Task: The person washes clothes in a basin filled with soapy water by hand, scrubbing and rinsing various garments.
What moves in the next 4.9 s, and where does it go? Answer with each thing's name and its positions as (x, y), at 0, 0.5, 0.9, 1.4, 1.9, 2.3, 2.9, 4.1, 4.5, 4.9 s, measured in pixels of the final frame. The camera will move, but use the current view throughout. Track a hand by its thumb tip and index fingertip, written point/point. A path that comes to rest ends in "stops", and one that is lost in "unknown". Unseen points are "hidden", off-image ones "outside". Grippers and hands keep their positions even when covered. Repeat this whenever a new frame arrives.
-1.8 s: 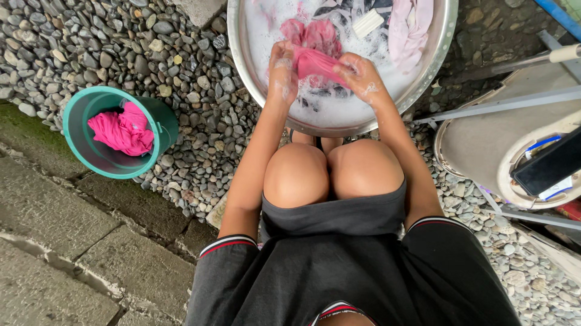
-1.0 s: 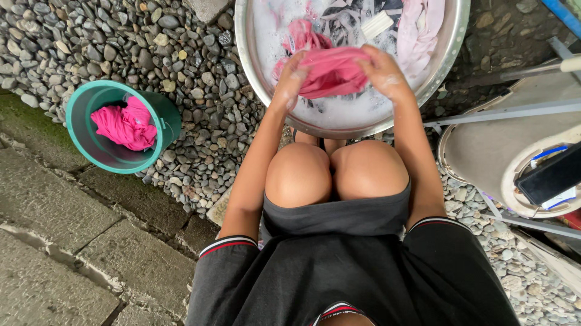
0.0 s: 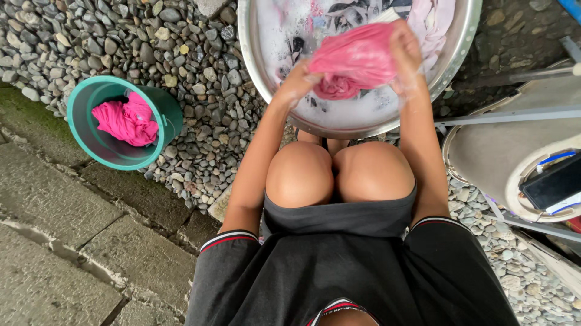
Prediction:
wet pink garment: (352, 58) (346, 67) (323, 65) (329, 62) (344, 57) (336, 51) (349, 39) (347, 40) (338, 49) (349, 42)
left hand: (326, 81)/(321, 77) (338, 94)/(336, 80) (310, 49)/(328, 48) (315, 51)/(322, 45) (337, 80)/(336, 74) (323, 40)/(323, 21) (339, 20)/(338, 28) (336, 36)/(350, 28) (339, 51)/(327, 65) (318, 57)/(315, 42)
right hand: (389, 40)/(385, 32) (357, 58)/(350, 42) (341, 45)/(343, 38) (347, 55)/(342, 43) (372, 43)/(370, 24) (366, 53)/(373, 31) (367, 30)/(371, 25) (343, 55)/(339, 45) (362, 43)/(356, 41) (425, 20)/(397, 14)

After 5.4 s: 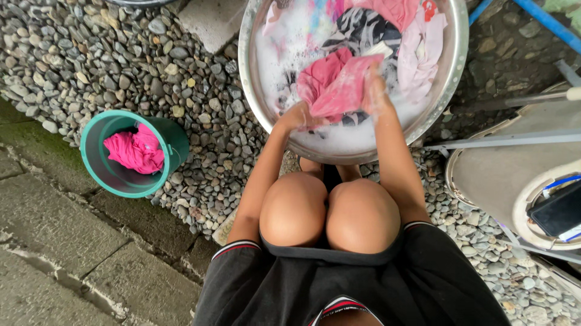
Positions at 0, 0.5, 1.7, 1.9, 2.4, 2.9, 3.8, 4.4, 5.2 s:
wet pink garment: (338, 83) (319, 95) (332, 97) (332, 98) (326, 89) (354, 89) (319, 94) (320, 101) (320, 88)
left hand: (323, 116)/(310, 116) (306, 84)/(317, 80) (314, 87)/(324, 86) (313, 87)/(324, 86) (321, 88)/(331, 83) (287, 73)/(283, 78) (293, 78)/(288, 67) (330, 101)/(330, 94) (312, 104)/(316, 87)
right hand: (367, 62)/(349, 67) (334, 84)/(330, 82) (344, 109)/(339, 95) (354, 91)/(344, 77) (347, 79)/(350, 68) (453, 53)/(453, 41) (343, 98)/(348, 86) (296, 106)/(299, 97) (334, 97)/(336, 101)

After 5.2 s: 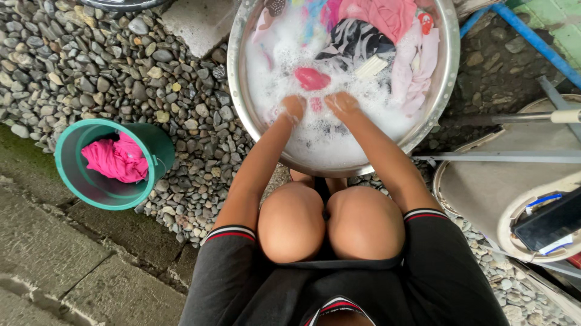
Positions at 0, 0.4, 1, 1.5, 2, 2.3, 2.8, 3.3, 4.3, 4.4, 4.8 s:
wet pink garment: (313, 89) (317, 91) (320, 94) (307, 88) (325, 105) (335, 109) (325, 99) (313, 93) (351, 81) (342, 69) (331, 83)
left hand: (305, 105)/(309, 88) (280, 91)/(283, 81) (277, 65)/(273, 63) (306, 100)/(311, 87) (278, 97)/(276, 87) (271, 100)/(292, 92) (277, 83)/(289, 83) (298, 104)/(307, 93) (324, 85)/(327, 55) (335, 88)/(334, 59) (307, 75)/(301, 54)
right hand: (328, 99)/(329, 102) (366, 99)/(365, 90) (372, 89)/(373, 74) (328, 104)/(329, 105) (367, 108)/(359, 94) (388, 106)/(392, 95) (372, 97)/(371, 82) (331, 114)/(331, 110) (394, 74)/(382, 76) (375, 70)/(362, 68) (368, 67)/(347, 62)

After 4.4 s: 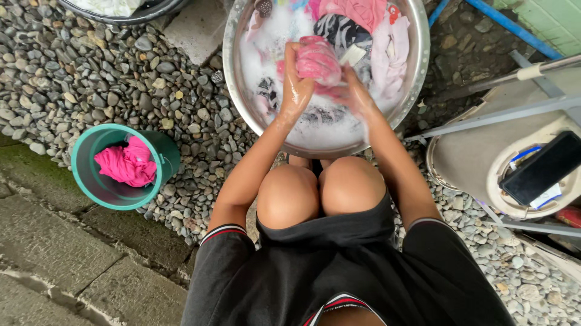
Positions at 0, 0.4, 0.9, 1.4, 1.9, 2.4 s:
wet pink garment: (317, 63) (309, 77) (300, 89) (293, 99) (307, 83) (321, 68)
left hand: (310, 77)/(306, 50) (286, 68)/(279, 51) (288, 67)/(294, 59) (305, 87)/(311, 85) (323, 107)/(324, 105) (267, 81)/(268, 70)
right hand: (347, 64)/(337, 65) (340, 61)/(323, 59) (331, 67)/(313, 69) (298, 100)/(303, 101) (286, 135)/(280, 133) (337, 42)/(335, 41)

